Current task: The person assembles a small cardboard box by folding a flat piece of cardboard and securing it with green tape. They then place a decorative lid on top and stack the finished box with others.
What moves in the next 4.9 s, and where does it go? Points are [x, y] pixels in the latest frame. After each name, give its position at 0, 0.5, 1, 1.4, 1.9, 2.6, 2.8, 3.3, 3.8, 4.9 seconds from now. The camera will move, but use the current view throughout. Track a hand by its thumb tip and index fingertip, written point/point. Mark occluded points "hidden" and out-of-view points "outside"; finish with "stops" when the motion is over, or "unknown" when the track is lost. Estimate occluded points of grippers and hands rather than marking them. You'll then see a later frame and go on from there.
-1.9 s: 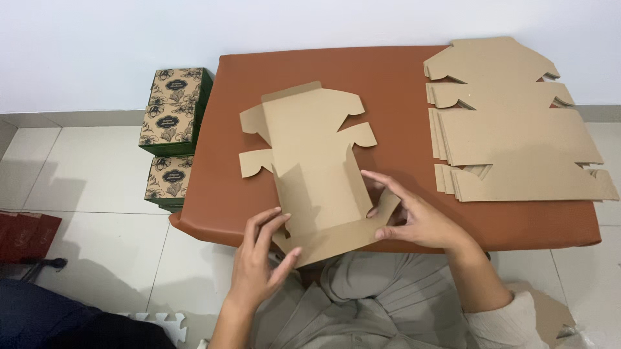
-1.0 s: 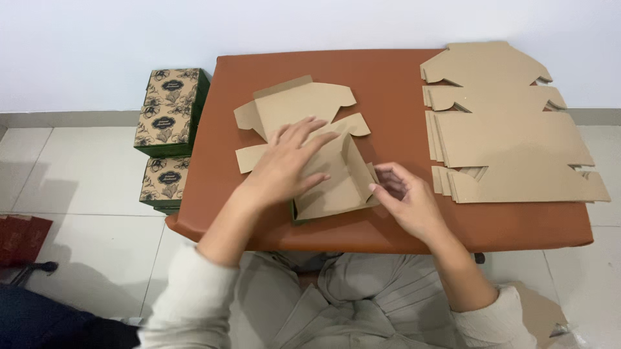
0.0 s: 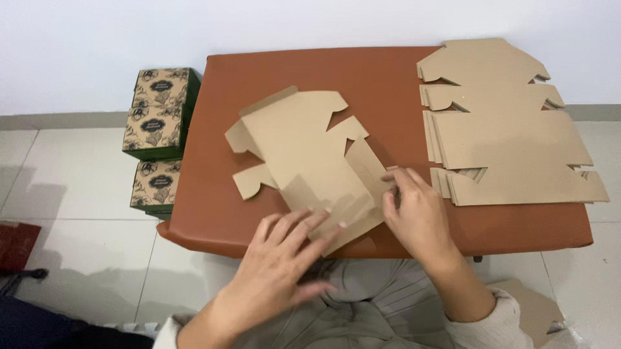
foldable brown and green cardboard box: [312, 167] [298, 176] [303, 179] [303, 179] [306, 179] [309, 181] stops
left hand: [337, 290]/[341, 226] [309, 208]/[309, 203] [339, 215]/[345, 212] [335, 213]/[341, 215] [338, 215]/[343, 222] [336, 215]/[348, 219] [337, 214]/[352, 214] [341, 217]/[355, 220] stops
right hand: [395, 193]/[385, 179] [375, 144]/[365, 137] [360, 214]/[362, 211] [357, 208]/[361, 210] [359, 216]/[361, 216] [380, 214]/[383, 214] [384, 210]/[389, 210] [374, 216]/[380, 214] [373, 220]/[377, 221] [365, 226]/[369, 224]

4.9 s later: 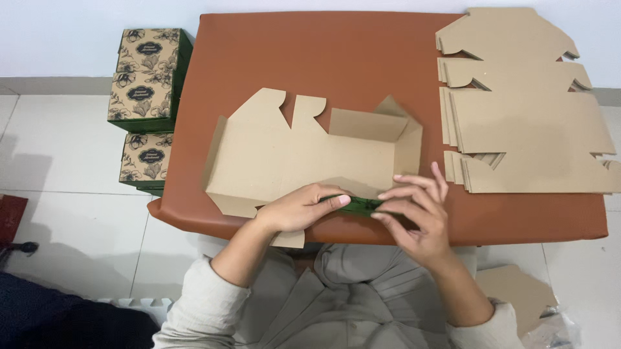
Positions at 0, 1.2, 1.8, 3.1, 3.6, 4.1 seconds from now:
foldable brown and green cardboard box: [315, 161] [309, 149] [345, 159] [346, 164] stops
left hand: [345, 198]/[356, 208] [219, 168]/[240, 154] [284, 223]/[278, 225] [291, 220]/[283, 223] [289, 227]/[282, 230] [294, 219]/[287, 224]
right hand: [373, 213]/[377, 211] [351, 207]/[342, 164] [332, 201]/[330, 204] [321, 223]/[323, 221] [324, 226]/[325, 224] [322, 228]/[325, 224]

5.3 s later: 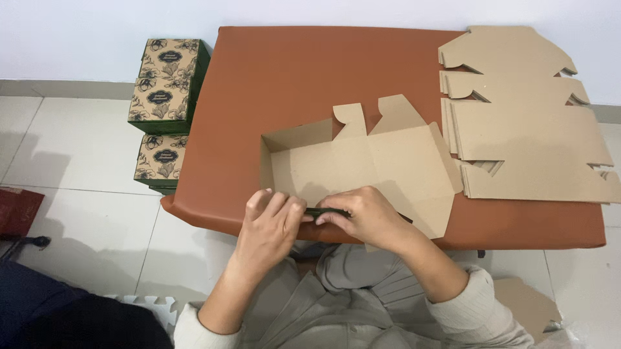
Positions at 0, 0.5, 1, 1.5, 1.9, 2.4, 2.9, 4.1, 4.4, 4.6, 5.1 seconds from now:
foldable brown and green cardboard box: [355, 163] [355, 163] [354, 169] [351, 162] [350, 161] [345, 152] [332, 116] [338, 107] [342, 108] [340, 119] [342, 126]
left hand: [309, 215]/[300, 209] [310, 211]/[305, 197] [313, 206]/[291, 219] [320, 212]/[315, 210] [321, 213]/[317, 211] [347, 227]/[342, 202] [259, 74]/[272, 82] [287, 96]/[281, 91] [293, 113]/[288, 103] [301, 118]/[306, 106] [311, 125]/[313, 92]
right hand: [320, 217]/[316, 215] [334, 214]/[319, 196] [444, 222]/[460, 210] [427, 201]/[478, 184] [428, 198]/[447, 183] [426, 165]/[441, 142] [408, 80]/[411, 68] [384, 98]/[395, 96] [389, 102]/[393, 97] [384, 107]/[379, 96] [370, 119]/[372, 93]

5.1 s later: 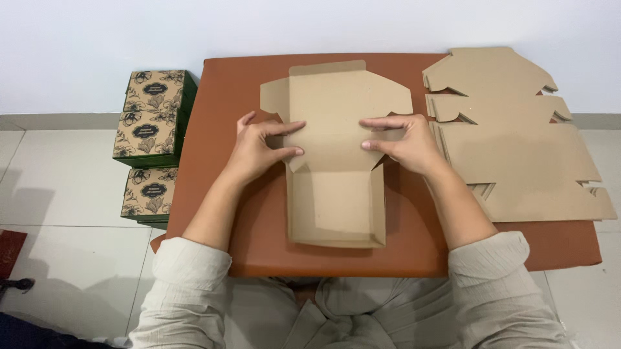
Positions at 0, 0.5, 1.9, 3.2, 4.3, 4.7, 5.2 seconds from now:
foldable brown and green cardboard box: [334, 157] [330, 155] [345, 153] [356, 158] [356, 157] [354, 155] [320, 174]
left hand: [303, 157]/[303, 124] [300, 139]/[301, 129] [330, 221]/[333, 211] [336, 218]/[340, 211] [340, 215]/[335, 224] [341, 223]/[342, 212] [263, 228]/[277, 211]
right hand: [361, 149]/[362, 123] [359, 137]/[360, 127] [362, 201]/[366, 205] [368, 200]/[363, 199] [361, 205]/[357, 209] [352, 212]/[349, 213] [373, 196]/[363, 193]

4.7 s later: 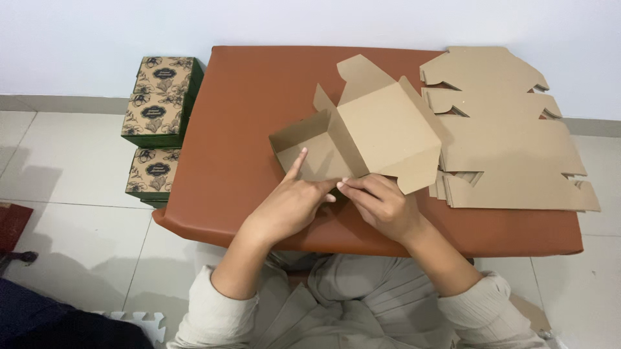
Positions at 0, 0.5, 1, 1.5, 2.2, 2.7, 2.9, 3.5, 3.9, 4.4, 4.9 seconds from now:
foldable brown and green cardboard box: [349, 136] [317, 153] [294, 144] [292, 149] [296, 133] [296, 133] [294, 132] [294, 130] [292, 131] stops
left hand: [334, 199]/[336, 192] [260, 201]/[274, 186] [310, 197]/[321, 190] [271, 203]/[297, 187] [290, 182]/[289, 182] [302, 181]/[297, 180] [301, 178]/[296, 183] [304, 179]/[299, 184] [307, 174]/[303, 183] [313, 172]/[303, 177] [319, 177]/[311, 182]
right hand: [345, 189]/[342, 191] [365, 174]/[356, 173] [358, 197]/[348, 190] [371, 176]/[364, 178] [342, 184]/[335, 179] [338, 185]/[328, 179] [336, 185]/[328, 180] [331, 184]/[329, 180] [332, 183]/[328, 179] [334, 184]/[335, 182] [335, 185]/[334, 185]

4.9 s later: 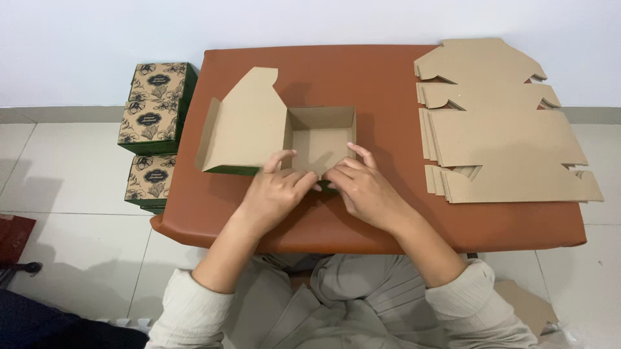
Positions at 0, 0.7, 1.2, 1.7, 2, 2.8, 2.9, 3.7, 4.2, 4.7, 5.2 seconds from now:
foldable brown and green cardboard box: [286, 136] [288, 134] [314, 142] [311, 138] [315, 144] [316, 160] [315, 160] [316, 177] [313, 176] [310, 167] [316, 173]
left hand: [314, 177]/[307, 182] [316, 179]/[331, 152] [281, 191]/[291, 185] [236, 88]/[252, 102] [251, 106]/[260, 124] [271, 181]/[260, 133] [270, 179]/[258, 130] [270, 201]/[268, 153] [269, 200]/[265, 151] [264, 191]/[260, 143] [278, 204]/[274, 157]
right hand: [331, 184]/[330, 184] [332, 185]/[329, 173] [399, 132]/[403, 115] [384, 62]/[373, 67] [381, 98]/[381, 81] [367, 139]/[365, 98] [364, 141]/[357, 97] [359, 176]/[351, 135] [357, 181]/[348, 138] [348, 127]/[344, 117] [372, 183]/[354, 155]

